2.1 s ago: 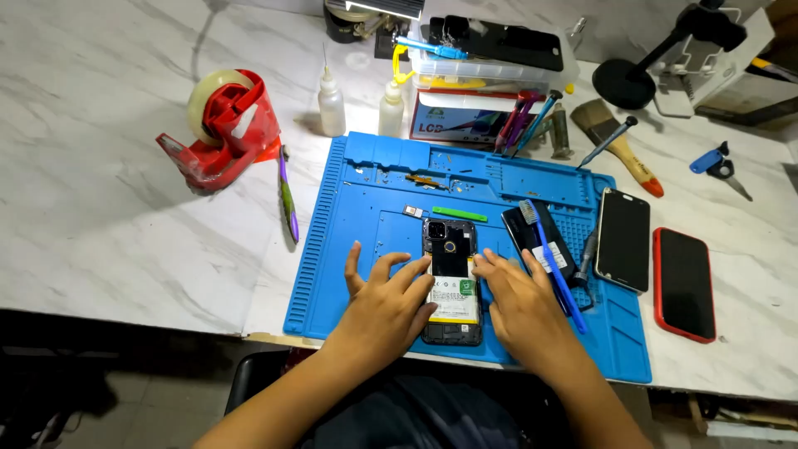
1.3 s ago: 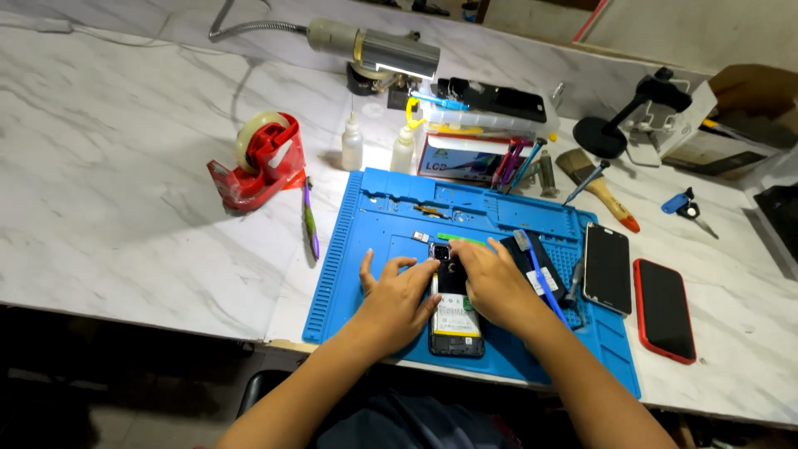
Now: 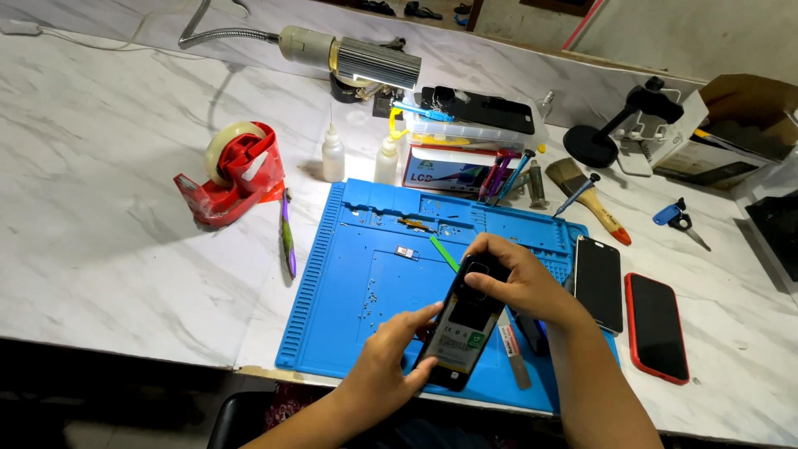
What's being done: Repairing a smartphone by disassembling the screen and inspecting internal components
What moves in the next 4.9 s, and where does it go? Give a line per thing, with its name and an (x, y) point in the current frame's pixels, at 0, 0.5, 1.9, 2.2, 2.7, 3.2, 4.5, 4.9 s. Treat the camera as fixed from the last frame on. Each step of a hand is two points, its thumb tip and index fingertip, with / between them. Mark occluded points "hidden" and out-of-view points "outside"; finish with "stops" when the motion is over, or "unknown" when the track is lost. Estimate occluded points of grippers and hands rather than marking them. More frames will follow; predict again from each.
smartphone with exposed battery: (465, 322) (423, 304) (423, 320) (416, 326) (431, 321) (431, 332) (453, 327) (459, 349)
left hand: (435, 363)/(438, 305) (391, 317)/(404, 302) (420, 325)/(414, 322) (422, 334)/(414, 323) (412, 342)/(404, 329) (409, 357)/(401, 344) (413, 337)/(409, 322) (451, 363)/(455, 342)
right hand: (466, 278)/(466, 270) (458, 299)/(457, 286) (433, 322)/(439, 319) (426, 331)/(427, 324) (467, 325)/(462, 306) (476, 336)/(470, 325) (478, 329)/(479, 313) (471, 355)/(465, 341)

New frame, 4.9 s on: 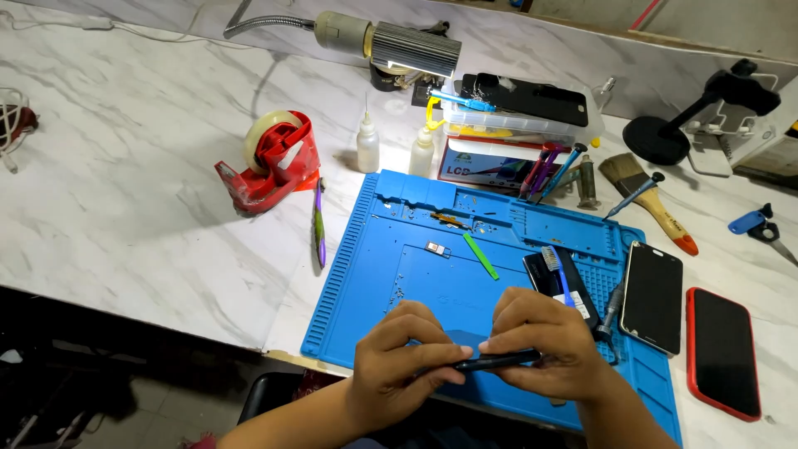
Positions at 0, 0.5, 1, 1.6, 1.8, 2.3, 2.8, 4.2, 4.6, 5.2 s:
smartphone with exposed battery: (474, 358) (473, 364) (467, 342) (459, 353) (459, 357) (457, 355) (462, 383) (435, 338) (429, 332) (427, 349)
left hand: (463, 373)/(468, 351) (461, 383)/(465, 370) (425, 331)/(440, 313) (450, 332)/(458, 304) (451, 335)/(463, 306) (445, 344)/(449, 309) (479, 382)/(457, 365) (429, 326)/(425, 314) (422, 324)/(420, 305) (410, 313)/(418, 294)
right hand: (487, 365)/(481, 350) (491, 380)/(474, 362) (477, 346)/(484, 332) (457, 360)/(497, 358) (452, 371)/(496, 364) (459, 363)/(495, 371) (494, 434)/(525, 399) (445, 400)/(481, 384) (446, 378)/(477, 381) outside

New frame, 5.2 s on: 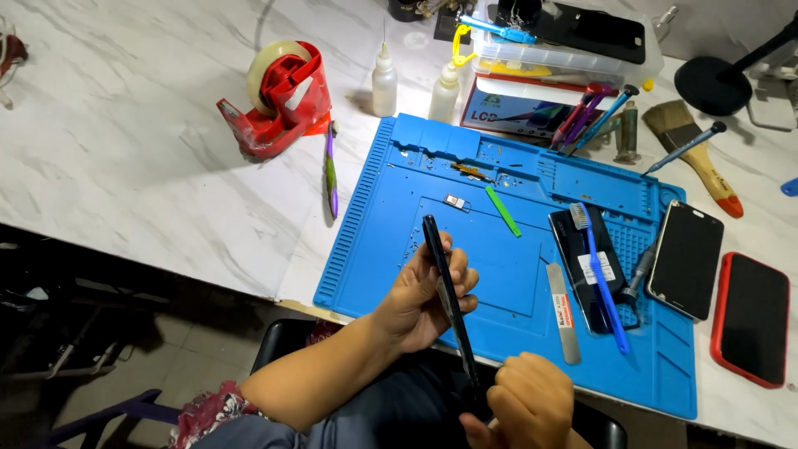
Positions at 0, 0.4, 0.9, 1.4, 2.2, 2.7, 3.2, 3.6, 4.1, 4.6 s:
smartphone with exposed battery: (454, 309) (448, 306) (449, 302) (452, 311) (451, 304) (448, 300) (447, 300) (446, 275) (445, 270) (503, 285)
left hand: (437, 271)/(445, 252) (436, 272)/(446, 250) (442, 281)/(453, 253) (438, 275)/(449, 253) (442, 268)/(450, 248) (443, 267)/(449, 246) (435, 261)/(450, 246) (430, 236)/(449, 250) (429, 236)/(446, 249) (469, 255)/(515, 288)
right hand: (464, 417)/(509, 423) (461, 402)/(493, 415) (462, 378)/(486, 402) (448, 392)/(489, 403) (454, 394)/(486, 399) (447, 400)/(482, 395) (435, 396)/(479, 394) (443, 352)/(474, 360) (457, 343)/(475, 353) (540, 339)/(556, 327)

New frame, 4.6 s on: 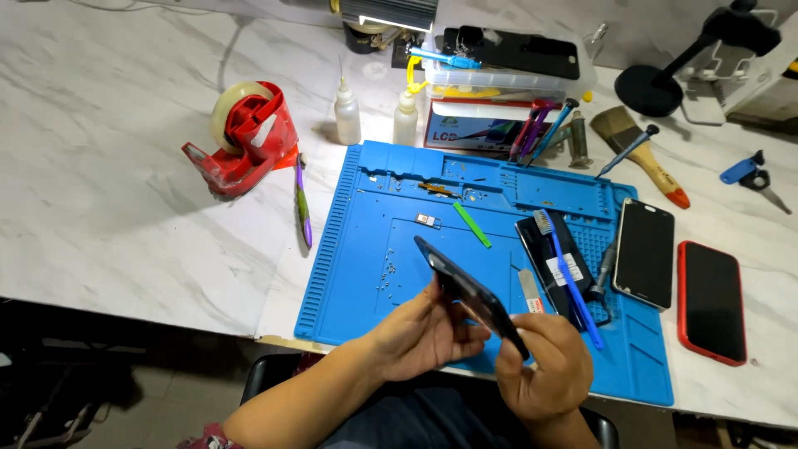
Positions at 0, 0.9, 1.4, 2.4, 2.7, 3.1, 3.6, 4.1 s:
smartphone with exposed battery: (471, 297) (456, 330) (454, 328) (454, 326) (454, 327) (455, 325) (453, 324) (487, 325)
left hand: (438, 272)/(486, 298) (461, 380)/(460, 353) (466, 378)/(461, 356) (467, 377)/(468, 363) (458, 372)/(471, 369) (455, 350)/(469, 360) (459, 364)/(458, 341) (473, 348)/(466, 296)
right hand: (508, 346)/(523, 333) (492, 373)/(502, 352) (500, 360)/(488, 367) (495, 371)/(504, 365) (492, 362)/(505, 371) (495, 357)/(486, 358) (487, 354)/(487, 344) (528, 356)/(532, 348)

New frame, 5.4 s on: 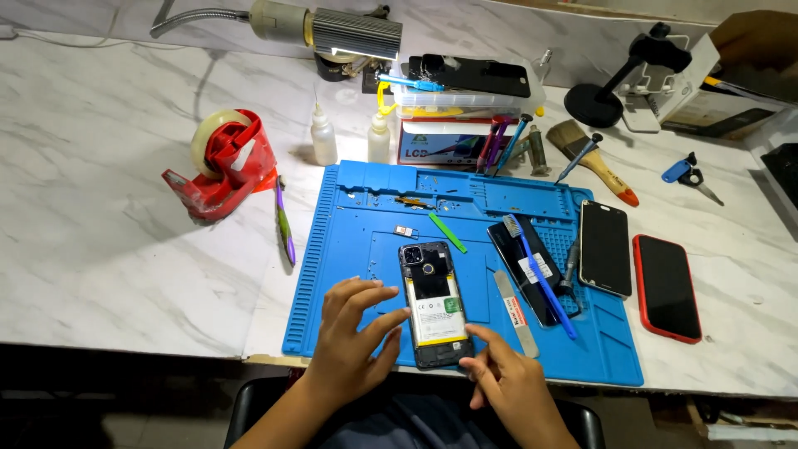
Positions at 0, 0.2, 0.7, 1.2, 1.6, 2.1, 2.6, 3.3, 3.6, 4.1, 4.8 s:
smartphone with exposed battery: (435, 304) (433, 305) (433, 305) (433, 305) (434, 303) (435, 305) (432, 309) (431, 313) (430, 312) (454, 317) (458, 318)
silver precision screwdriver: (570, 264) (570, 264) (568, 260) (596, 269) (556, 255) (568, 258) stops
left hand: (398, 327)/(404, 313) (380, 326)/(390, 315) (409, 224)/(419, 222) (391, 229)/(401, 230) (399, 292)/(429, 248) (405, 290)/(431, 245) (412, 256)/(433, 244) (413, 265)/(433, 253) (414, 263)/(432, 255) (410, 256)/(429, 242) (426, 253)/(433, 244)
right hand: (467, 366)/(464, 330) (474, 370)/(474, 335) (598, 291)/(564, 265) (597, 267)/(600, 266) (570, 280)/(559, 268) (426, 362)/(449, 306) (447, 363)/(480, 327) (444, 368)/(469, 348) (445, 364)/(464, 334) (476, 327)/(463, 298) (469, 319)/(448, 296)

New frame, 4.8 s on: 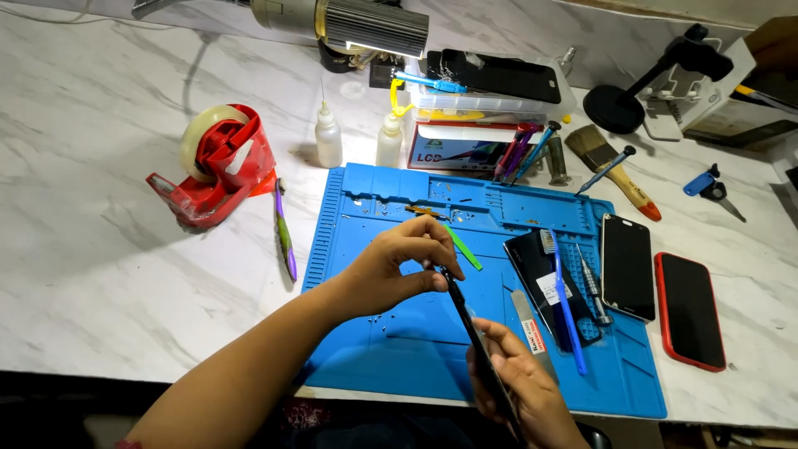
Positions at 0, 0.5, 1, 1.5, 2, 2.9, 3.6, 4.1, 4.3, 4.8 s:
smartphone with exposed battery: (480, 353) (493, 328) (498, 325) (497, 322) (502, 316) (498, 310) (496, 308) (491, 307) stops
tiny dark side button strip: hidden hidden hidden (496, 298) (497, 299) (492, 305) (500, 314) hidden hidden hidden
left hand: (451, 287)/(460, 277) (456, 283)/(459, 276) (461, 282)/(460, 276) (460, 286)/(462, 277) stops
right hand: (491, 353)/(465, 322) (535, 313)/(522, 286) (510, 280)/(503, 273) (507, 297)/(502, 295) (508, 292)/(505, 294) (501, 300)/(497, 300) (512, 309)/(507, 312) (495, 313)/(490, 302) (494, 317)/(491, 304) (492, 310)/(483, 305)

